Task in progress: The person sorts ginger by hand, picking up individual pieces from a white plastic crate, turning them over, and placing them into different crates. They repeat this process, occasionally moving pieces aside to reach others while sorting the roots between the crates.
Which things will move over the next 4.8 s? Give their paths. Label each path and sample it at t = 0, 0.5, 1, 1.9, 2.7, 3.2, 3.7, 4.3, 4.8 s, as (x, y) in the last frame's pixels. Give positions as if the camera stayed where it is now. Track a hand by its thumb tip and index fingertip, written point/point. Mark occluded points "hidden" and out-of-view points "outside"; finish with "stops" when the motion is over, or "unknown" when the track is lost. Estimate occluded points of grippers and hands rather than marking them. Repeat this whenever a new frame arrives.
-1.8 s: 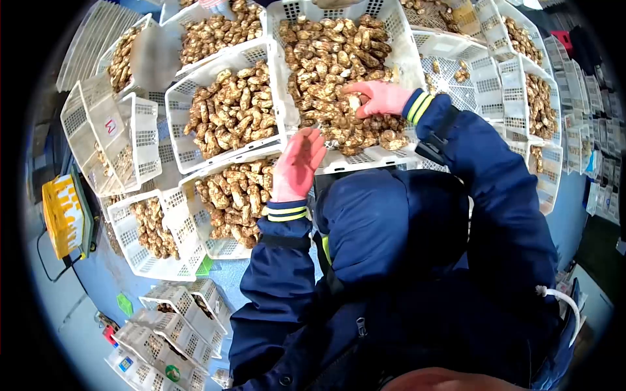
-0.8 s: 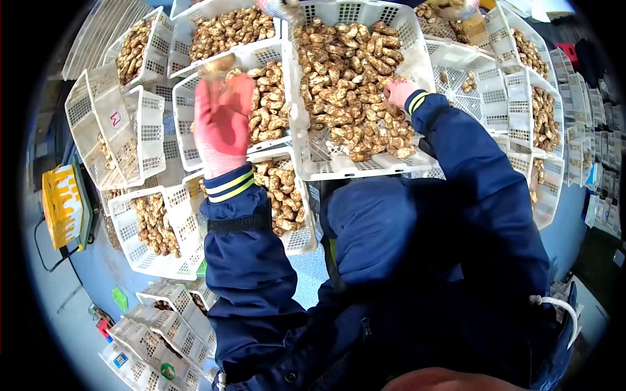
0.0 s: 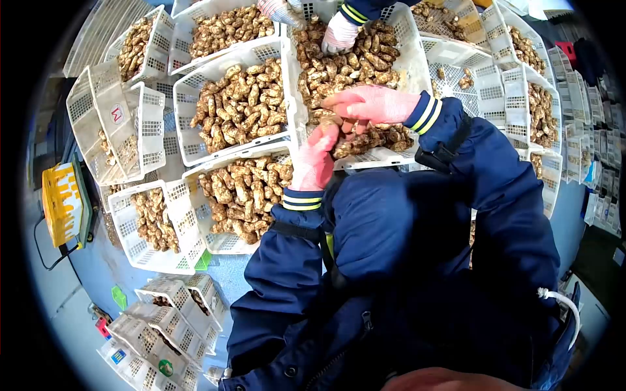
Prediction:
knobby tan ginger piece: (328, 120) (269, 137) hidden hidden hidden hidden hidden hidden hidden
long pale ginger piece: hidden (388, 114) (361, 115) (310, 136) hidden hidden hidden hidden hidden
small pale ginger piece: hidden hidden hidden hidden hidden hidden (353, 123) (373, 124) (482, 181)
left hand: (332, 128)/(341, 118) (251, 128)/(267, 120) (327, 130)/(330, 120) (298, 136)/(321, 127) (285, 118)/(305, 110) (308, 132)/(322, 125) (348, 133)/(355, 127) (351, 130)/(352, 120) (303, 124)/(315, 120)
right hand: (344, 108)/(329, 102) (392, 118)/(388, 104) (388, 107)/(360, 92) (399, 100)/(399, 88) (395, 117)/(400, 118) (397, 115)/(399, 112) (369, 117)/(344, 95) (387, 114)/(373, 98) (485, 169)/(483, 163)

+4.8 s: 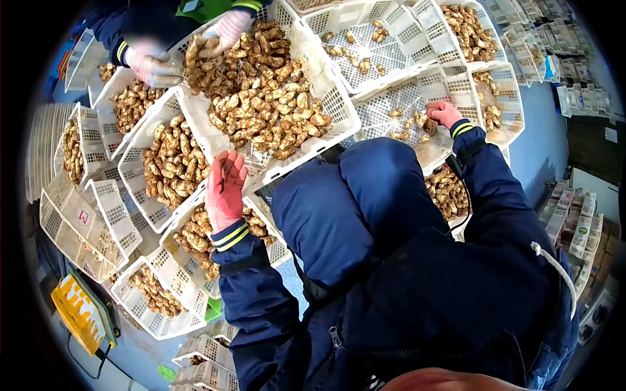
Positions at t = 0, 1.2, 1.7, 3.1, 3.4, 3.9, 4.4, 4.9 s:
knobby tan ginger piece: hidden (249, 124) (238, 172) hidden hidden hidden hidden hidden
knobby tan ginger piece: hidden hidden (299, 105) (227, 157) (223, 174) (128, 144) hidden hidden
left hand: (212, 161)/(225, 150) (239, 150)/(244, 141) (214, 167)/(228, 158) (222, 155)/(231, 142) (204, 176)/(216, 159) (125, 176)/(139, 158) (203, 175)/(214, 159) (207, 164)/(225, 146)
right hand: (428, 110)/(424, 105) (258, 105)/(252, 106) (302, 117)/(302, 109) (233, 110)/(230, 111) (237, 105)/(233, 107) (286, 81)/(283, 85) (299, 117)/(295, 110) (237, 152)/(217, 144)

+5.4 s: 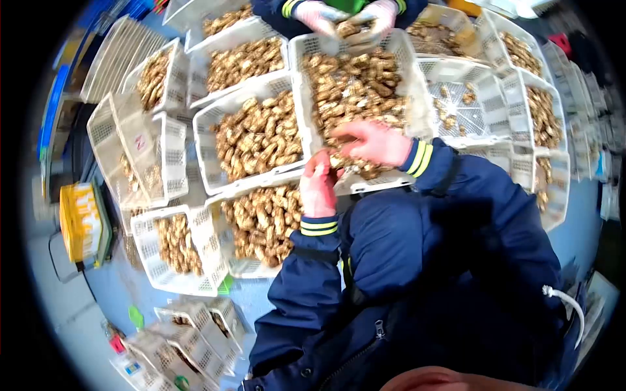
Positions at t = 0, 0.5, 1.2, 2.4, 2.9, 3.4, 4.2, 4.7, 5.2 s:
short pale ginger piece: (337, 162) (389, 102) (450, 100) hidden hidden hidden hidden hidden hidden
knobby tan ginger piece: hidden hidden hidden hidden (354, 146) (335, 186) hidden hidden hidden
left hand: (319, 153)/(326, 146) (306, 157)/(318, 150) (311, 166)/(321, 160) (309, 164)/(320, 161) (350, 161)/(344, 145) (334, 188)/(340, 181) (304, 155)/(316, 149) (321, 159)/(334, 153) (323, 159)/(335, 154)
right hand: (346, 149)/(335, 134) (398, 104)/(379, 84) (455, 94)/(443, 77) (399, 115)/(393, 119) (363, 129)/(356, 136) (369, 105)/(367, 105) (361, 115)/(361, 110) (359, 126)/(356, 122) (358, 125)/(359, 118)

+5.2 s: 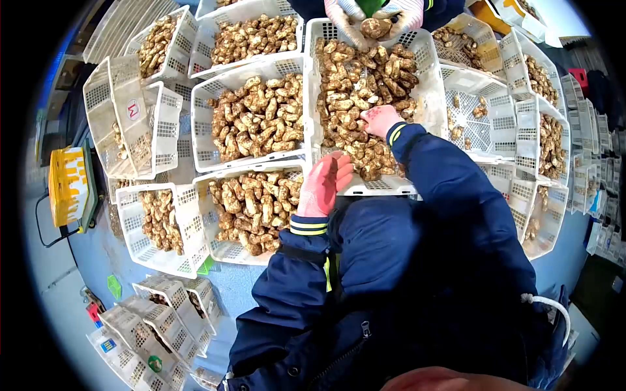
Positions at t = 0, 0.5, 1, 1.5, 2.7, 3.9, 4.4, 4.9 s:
knobby brown ginger piece: (362, 124) (347, 164) (335, 188) hidden hidden hidden hidden hidden
knobby tan ginger piece: hidden hidden hidden hidden (372, 117) (261, 92) hidden hidden
large thick ginger piece: hidden hidden hidden hidden hidden hidden (360, 145) (350, 124)
left hand: (324, 155)/(338, 150) (331, 148)/(344, 136) (319, 166)/(335, 166) (275, 129)/(294, 121) (247, 105)/(270, 97) (250, 105)/(271, 99) (313, 156)/(328, 151) (322, 151)/(335, 145)
right hand: (366, 123)/(368, 115) (361, 139)/(352, 138) (379, 115)/(376, 109) (376, 129)/(367, 120) (384, 117)/(385, 108) (370, 141)/(359, 130) (369, 145)/(364, 134) (369, 126)/(357, 103)

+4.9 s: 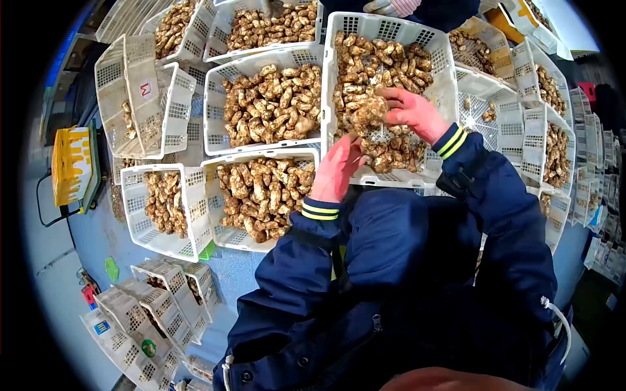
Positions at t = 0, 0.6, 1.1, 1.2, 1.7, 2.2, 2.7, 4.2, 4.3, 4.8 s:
large thick ginger piece: (369, 113) (348, 155) hidden hidden hidden hidden hidden hidden hidden hidden
mottled tan ginger piece: hidden hidden hidden hidden hidden (362, 140) (341, 155) (326, 150) (320, 148) (326, 164)
left hand: (340, 138)/(352, 134) (326, 146)/(339, 137) (282, 142)/(296, 135) (306, 146)/(321, 139) (319, 151)/(333, 145) (310, 153)/(323, 146) (339, 145)/(352, 140) (300, 142)/(313, 126) (294, 142)/(312, 126) (300, 149)/(317, 145)
right hand: (388, 116)/(377, 95) (399, 112)/(388, 105) (379, 147)/(376, 140) (374, 152)/(374, 149) (373, 157)/(378, 157) (370, 141)/(365, 134) (364, 117)/(352, 115) (352, 154)/(355, 143) (356, 145)/(358, 136) (358, 142)/(353, 130)

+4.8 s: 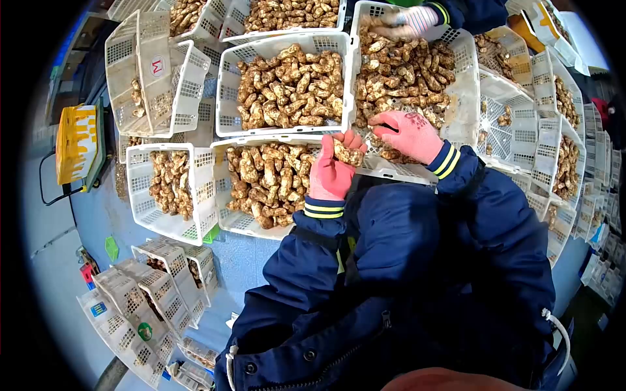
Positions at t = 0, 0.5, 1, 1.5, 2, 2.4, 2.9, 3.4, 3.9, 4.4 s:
mottled tan ginger piece: (347, 152) (285, 18) hidden hidden hidden hidden hidden hidden hidden hidden
knobby tan ginger piece: hidden hidden hidden (291, 64) (250, 26) hidden hidden hidden hidden hidden
long pale ginger piece: hidden hidden hidden hidden hidden hidden hidden (405, 115) (427, 130) (367, 139)
left hand: (321, 135)/(340, 132) (265, 67)/(302, 59) (263, 192)/(239, 193) (264, 211)/(247, 212) (263, 210)/(247, 212) (263, 210)/(249, 214) (251, 201)/(245, 204) (357, 144)/(363, 137) (391, 155)/(395, 145) (362, 145)/(367, 137)
right hand: (382, 133)/(377, 121) (381, 132)/(377, 123) (309, 31)/(304, 27) (287, 65)/(290, 55) (253, 35)/(252, 28) (244, 51)/(243, 51) (431, 125)/(426, 124) (415, 111)/(413, 105) (446, 143)/(420, 98) (383, 149)/(368, 114)

